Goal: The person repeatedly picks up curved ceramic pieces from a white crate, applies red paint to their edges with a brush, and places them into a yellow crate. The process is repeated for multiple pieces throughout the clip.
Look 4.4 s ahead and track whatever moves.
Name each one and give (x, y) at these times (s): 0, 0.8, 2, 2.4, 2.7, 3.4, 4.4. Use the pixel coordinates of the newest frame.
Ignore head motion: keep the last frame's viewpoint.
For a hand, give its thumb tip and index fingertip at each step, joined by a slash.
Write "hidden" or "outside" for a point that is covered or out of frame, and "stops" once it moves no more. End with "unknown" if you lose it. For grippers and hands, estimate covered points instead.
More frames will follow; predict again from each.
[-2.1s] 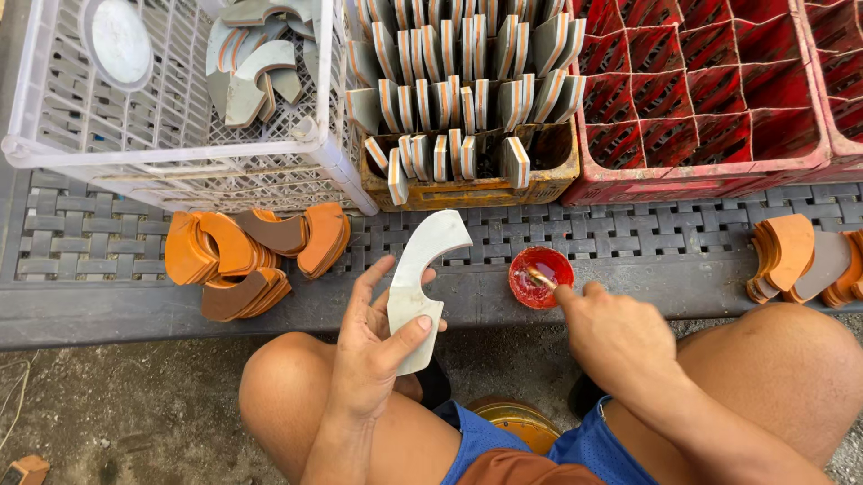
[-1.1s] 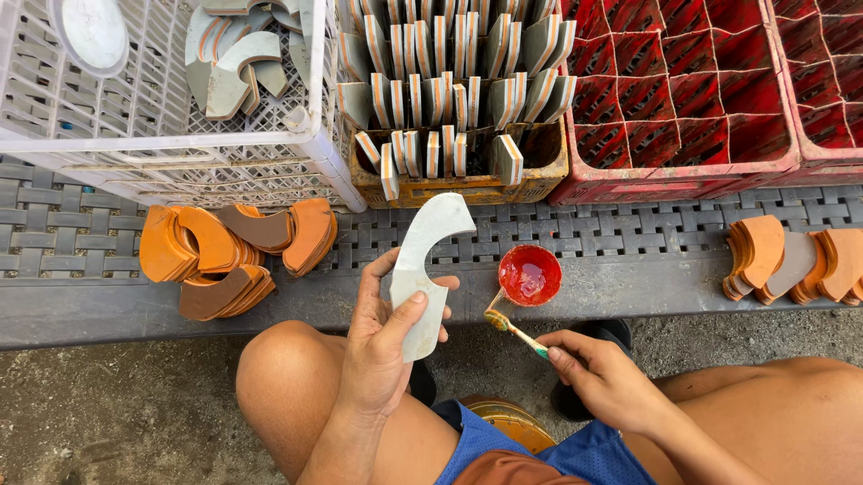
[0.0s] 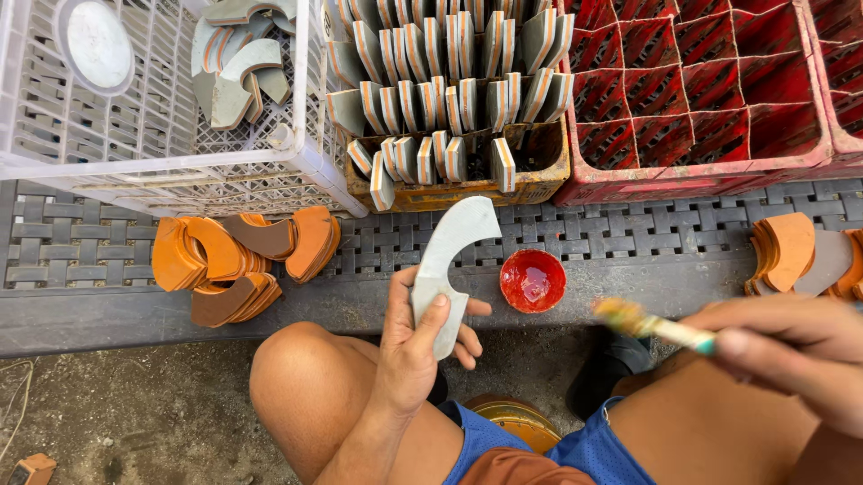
green-handled toothbrush with orange-stained head: (674, 333) (552, 256) (541, 248) (540, 249) (505, 274) (521, 299) (554, 285)
curved grey hook-shaped piece: (433, 272) (474, 286) (454, 276) (450, 276) (465, 280) (476, 286) (476, 288)
left hand: (441, 297)/(441, 275) (493, 324)/(486, 296) (484, 327)/(468, 298) (483, 326)/(466, 298) (491, 330)/(473, 300) (494, 334)/(486, 300) (494, 332)/(485, 299)
right hand: (712, 339)/(676, 332) (569, 290)/(556, 258) (552, 290)/(554, 254) (552, 289)/(556, 255) (540, 304)/(538, 269) (556, 318)/(539, 288) (576, 314)/(562, 285)

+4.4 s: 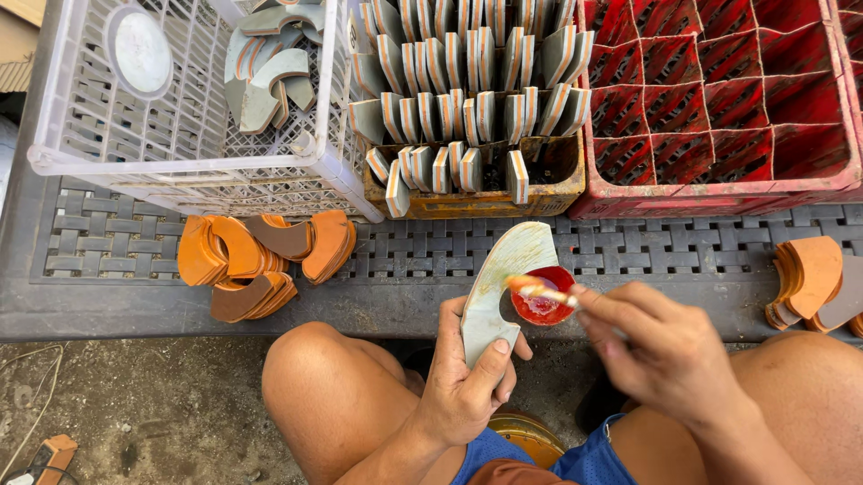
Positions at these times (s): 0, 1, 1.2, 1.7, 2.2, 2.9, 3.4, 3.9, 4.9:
green-handled toothbrush with orange-stained head: (564, 298) (700, 259) (605, 294) (622, 276) (615, 329) (614, 310) (561, 326) (549, 332) (558, 328)
curved grey hook-shaped piece: (485, 296) (510, 296) (517, 320) (524, 319) (528, 345) (520, 336) (509, 319) stops
left hand: (501, 341)/(494, 308) (486, 346)/(485, 301) (483, 348)/(490, 308) (478, 347)/(494, 308) (470, 357)/(500, 329) (468, 352)/(492, 323) (460, 340)/(471, 307) (456, 337)/(469, 305) (455, 335)/(466, 306)
right hand: (585, 328)/(572, 297) (681, 271)/(693, 246) (638, 314)/(633, 290) (635, 307)/(631, 283) (641, 333)/(629, 303) (644, 327)/(636, 301) (589, 348)/(580, 324) (578, 352)/(569, 325) (584, 357)/(568, 328)

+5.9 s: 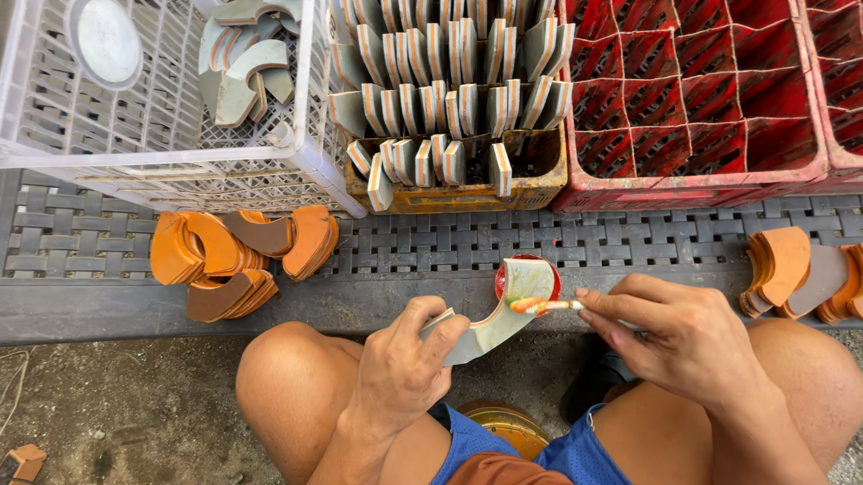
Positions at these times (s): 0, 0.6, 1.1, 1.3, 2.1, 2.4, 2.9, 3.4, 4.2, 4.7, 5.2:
green-handled toothbrush with orange-stained head: (572, 304) (760, 212) (701, 217) (708, 221) (690, 231) (680, 236) (670, 236) (683, 234) (556, 291) (549, 291) (610, 294)
curved grey hook-shaped piece: (494, 329) (421, 283) (459, 176) (464, 175) (471, 162) stops
curved grey hook-shaped piece: (237, 75) (237, 75) (237, 75) (237, 75) (237, 75) (237, 75) (237, 75) (215, 50) (153, 160) (411, 257) (408, 258)
left hand: (438, 345)/(460, 318) (423, 327)/(397, 310) (468, 199)/(442, 199) (473, 209)/(443, 160) (459, 163)/(468, 139) (449, 151)/(443, 98) (176, 53)/outside (225, 102)/(211, 86) (206, 236)/(198, 194) (429, 302)/(434, 284) (430, 307)/(432, 284)
right hand: (593, 320)/(584, 298) (742, 232)/(758, 212) (705, 232)/(714, 215) (708, 237)/(717, 212) (690, 248)/(698, 224) (682, 252)/(689, 227) (648, 237)/(654, 221) (665, 235)/(672, 223) (573, 307)/(576, 288) (571, 325)/(567, 314) (618, 324)/(619, 305)

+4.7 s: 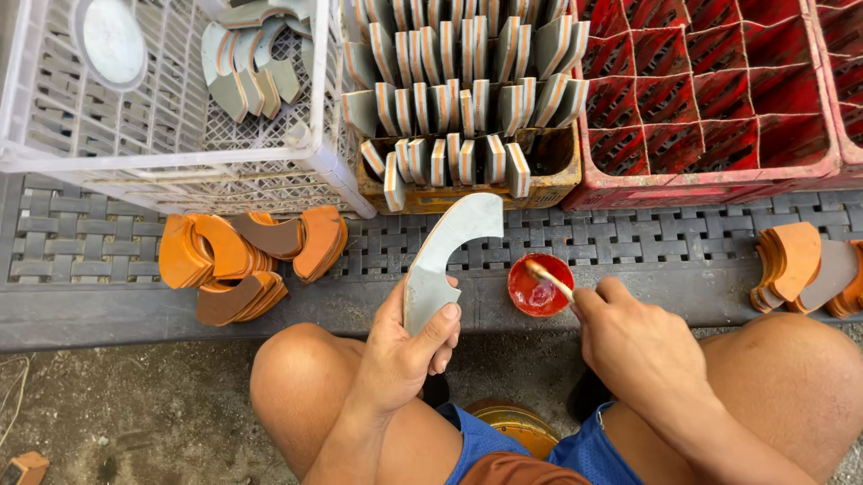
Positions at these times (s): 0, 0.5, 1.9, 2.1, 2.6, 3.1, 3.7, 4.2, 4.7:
green-handled toothbrush with orange-stained head: (566, 291) (631, 293) (534, 286) (574, 253) (584, 236) (555, 262) (567, 235) (537, 300) (561, 305)
curved grey hook-shaped piece: (429, 261) (427, 262) (486, 276) (489, 279) (477, 271) (472, 270) (474, 277) (488, 276) (497, 285)
left hand: (450, 307)/(453, 288) (451, 311)/(451, 288) (494, 316)/(502, 310) (497, 321)/(503, 312) (492, 321)/(494, 310) (493, 322)/(489, 317) (499, 329)/(494, 325) (502, 329)/(499, 319) (509, 330)/(510, 322)
right hand: (590, 324)/(584, 313) (640, 324)/(640, 304) (563, 313)/(553, 280) (584, 287)/(580, 260) (584, 272)/(588, 247) (560, 289)/(568, 259) (571, 273)/(580, 246) (569, 319)/(554, 291) (600, 327)/(573, 296)

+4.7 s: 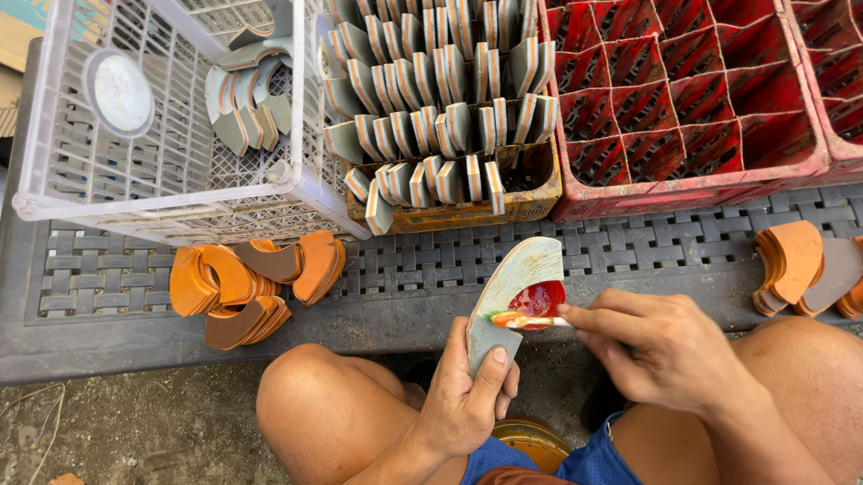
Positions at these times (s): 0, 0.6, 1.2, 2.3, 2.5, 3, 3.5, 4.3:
green-handled toothbrush with orange-stained head: (553, 321) (568, 308) (525, 288) (601, 286) (594, 326) (606, 299) (620, 307) (559, 342)
curved grey hook-shaped piece: (491, 302) (484, 299) (472, 290) (507, 318) (513, 332) (524, 352) (520, 348) (503, 320)
left hand: (501, 347)/(505, 339) (495, 341)/(499, 335) (488, 340)/(490, 329) (468, 344)/(475, 311) (467, 352)/(483, 319) (461, 363)/(487, 341) (463, 361)/(482, 335) (456, 349)/(465, 312)
right hand: (593, 342)/(563, 312) (594, 330)/(579, 305) (547, 319)/(541, 290) (619, 312)/(610, 287) (622, 331)/(610, 302) (628, 318)/(625, 297) (636, 324)/(628, 300) (584, 351)/(574, 330)

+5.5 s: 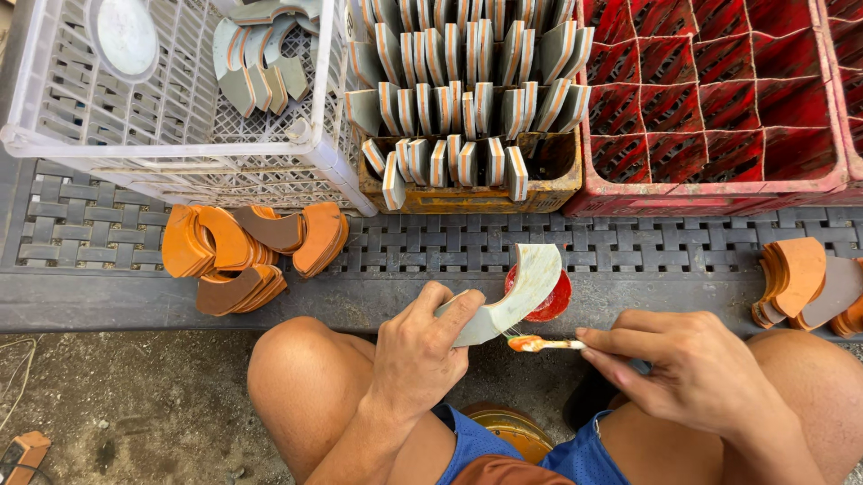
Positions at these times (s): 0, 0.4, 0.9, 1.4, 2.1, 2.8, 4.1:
green-handled toothbrush with orange-stained head: (572, 345) (618, 277) (610, 302) (688, 248) (706, 241) (693, 243) (680, 251)
curved grey hook-shaped piece: (510, 310) (509, 307) (517, 314) (503, 295) (534, 149) (570, 190) hidden
left hand: (455, 328)/(476, 293) (454, 334)/(472, 296) (457, 336)/(480, 303) (469, 323)/(455, 287) (533, 183)/(489, 158) (575, 266)/(571, 201) (507, 147)/(508, 141)
right hand: (588, 356)/(577, 332) (626, 303)/(626, 282) (623, 312)/(620, 292) (688, 260)/(696, 239) (709, 260)/(714, 232) (700, 262)/(702, 239) (690, 268)/(688, 244)

